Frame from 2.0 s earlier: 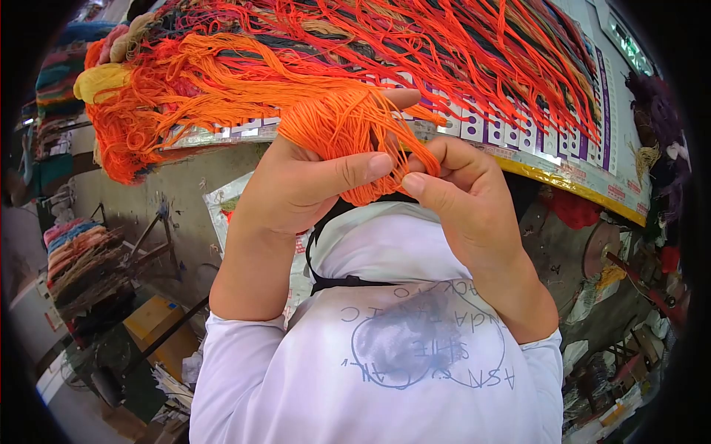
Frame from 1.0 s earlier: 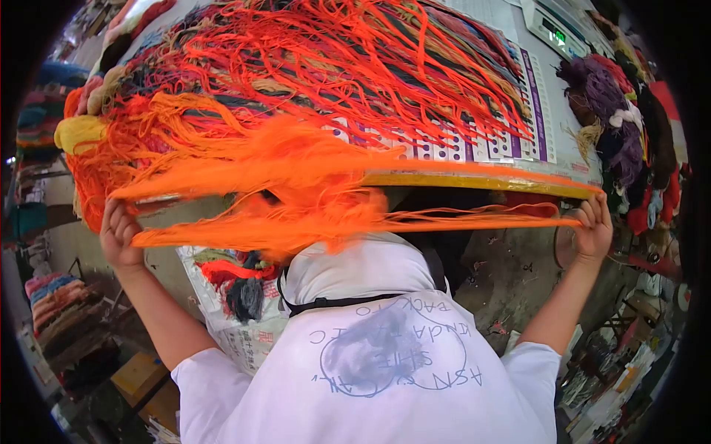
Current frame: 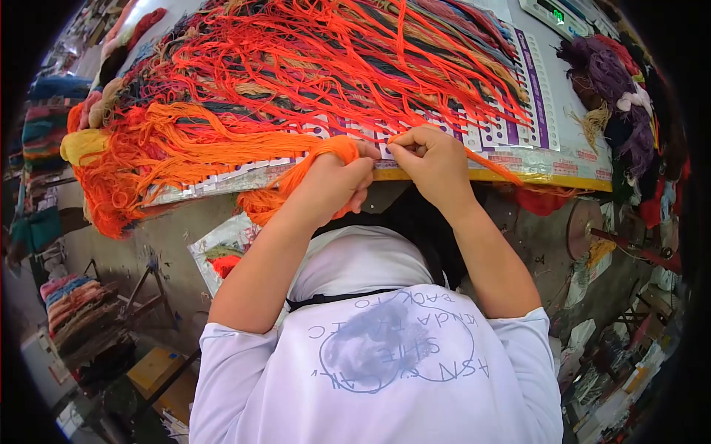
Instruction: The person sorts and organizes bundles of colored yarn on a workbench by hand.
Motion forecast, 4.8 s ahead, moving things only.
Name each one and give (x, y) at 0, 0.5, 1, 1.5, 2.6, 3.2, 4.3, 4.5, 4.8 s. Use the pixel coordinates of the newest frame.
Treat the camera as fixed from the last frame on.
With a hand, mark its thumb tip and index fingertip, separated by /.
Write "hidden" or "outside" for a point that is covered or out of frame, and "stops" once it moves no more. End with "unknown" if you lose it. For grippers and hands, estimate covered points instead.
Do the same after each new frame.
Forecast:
orange yarn bundle: (328, 152) (336, 139) (290, 145) (319, 119) (330, 182) (294, 172) (291, 163) (282, 163) (277, 154)
thin bunch of orange strands: (487, 164) (480, 167) (392, 153) (398, 133) hidden hidden hidden hidden hidden
thin bunch of orange strands: hidden hidden hidden hidden hidden hidden (346, 173) (344, 179) (345, 191)
left hand: (373, 161)/(379, 160) (382, 155)/(380, 166) (284, 110)/(298, 106) (367, 129)/(352, 126) (351, 164)/(400, 160) (336, 187)/(346, 146) (332, 181)/(339, 139) (333, 180)/(334, 136) (326, 171)/(328, 133)
right hand: (397, 147)/(398, 145) (405, 160)/(403, 151) (404, 149)/(408, 148) (412, 147)/(403, 127) (355, 206)/(359, 187) (357, 197)/(351, 204) (367, 183)/(354, 184) (349, 193)/(344, 180) (331, 218)/(339, 218)

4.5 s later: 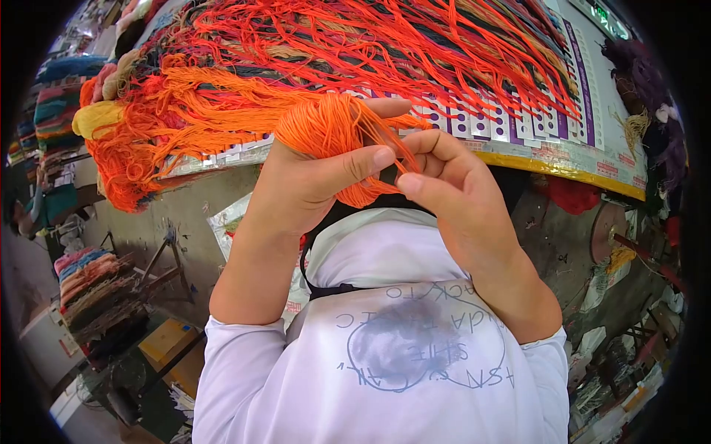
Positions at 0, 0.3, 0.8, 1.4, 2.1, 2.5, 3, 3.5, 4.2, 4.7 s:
orange yarn bundle: (328, 128) (321, 118) (323, 121) (322, 117) (317, 111) (319, 127) (305, 121) (305, 121) (207, 202) (346, 122)
thin bunch of orange strands: (402, 153) (400, 166) (402, 154) (399, 151) (399, 140) (393, 148) (380, 146) (392, 150) (603, 269) (618, 199)
left hand: (392, 152)/(392, 101) (382, 141)/(384, 98) (374, 165)/(372, 81) (372, 152)/(371, 79) (373, 129)/(371, 77) (329, 96)/(377, 87) (355, 152)/(343, 64) (354, 169)/(357, 71) (96, 201)/(95, 209) (426, 132)/(434, 118)
right hand: (409, 170)/(401, 154) (381, 198)/(389, 198) (389, 192)/(388, 189) (377, 182)/(383, 183) (373, 165)/(383, 163) (362, 175)/(366, 155) (373, 176)/(370, 171) (388, 175)/(378, 170) (670, 264)/(669, 253) (532, 115)/(519, 118)

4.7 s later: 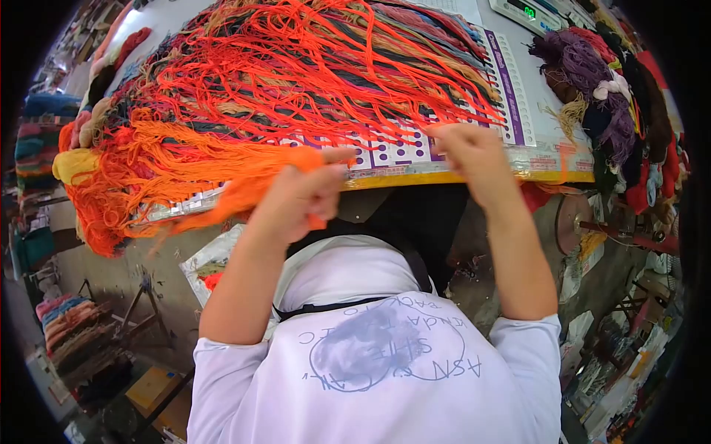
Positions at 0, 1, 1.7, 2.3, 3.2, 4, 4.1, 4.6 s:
orange yarn bundle: (278, 169) (320, 136) (329, 131) (161, 157) (271, 177) (268, 179) (269, 178) (282, 192)
thin bunch of orange strands: (544, 186) (402, 164) (394, 138) (342, 151) hidden hidden hidden hidden
thin bunch of orange strands: hidden hidden hidden hidden (326, 195) (329, 207) (330, 205) (334, 178)
left hand: (341, 167)/(353, 154) (355, 145)/(356, 146) (384, 150)/(380, 128) (121, 135)/(123, 123) (307, 186)/(329, 162) (312, 189)/(332, 160) (313, 189)/(333, 159) (287, 158)/(336, 146)
right hand: (439, 133)/(430, 137) (403, 162)/(399, 152) (402, 145)/(399, 116) (401, 148)/(405, 138) (336, 210)/(326, 213) (336, 214)/(323, 219) (338, 211)/(325, 218) (325, 198)/(321, 181)

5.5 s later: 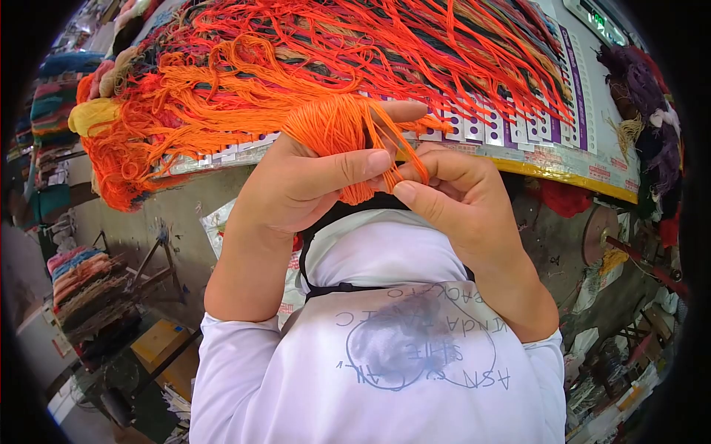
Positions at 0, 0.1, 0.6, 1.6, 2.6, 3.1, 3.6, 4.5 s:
orange yarn bundle: (333, 128) (333, 128) (332, 122) (331, 151) (298, 130) (289, 121) (291, 127) (216, 132)
thin bunch of orange strands: (413, 158) (413, 158) (419, 146) (398, 146) (384, 145) (382, 135) (391, 145) hidden
left hand: (389, 156)/(407, 108) (390, 157)/(408, 109) (387, 146)/(408, 108) (334, 113)/(398, 105) (361, 173)/(375, 91) (337, 160)/(357, 82) (337, 188)/(365, 94) (170, 101)/(202, 72)
right hand: (398, 190)/(393, 186) (400, 191)/(394, 187) (397, 179)/(396, 172) (378, 166)/(378, 160) (379, 175)/(378, 179) (379, 164)/(371, 161) (396, 181)/(394, 176) (663, 209)/(656, 193)

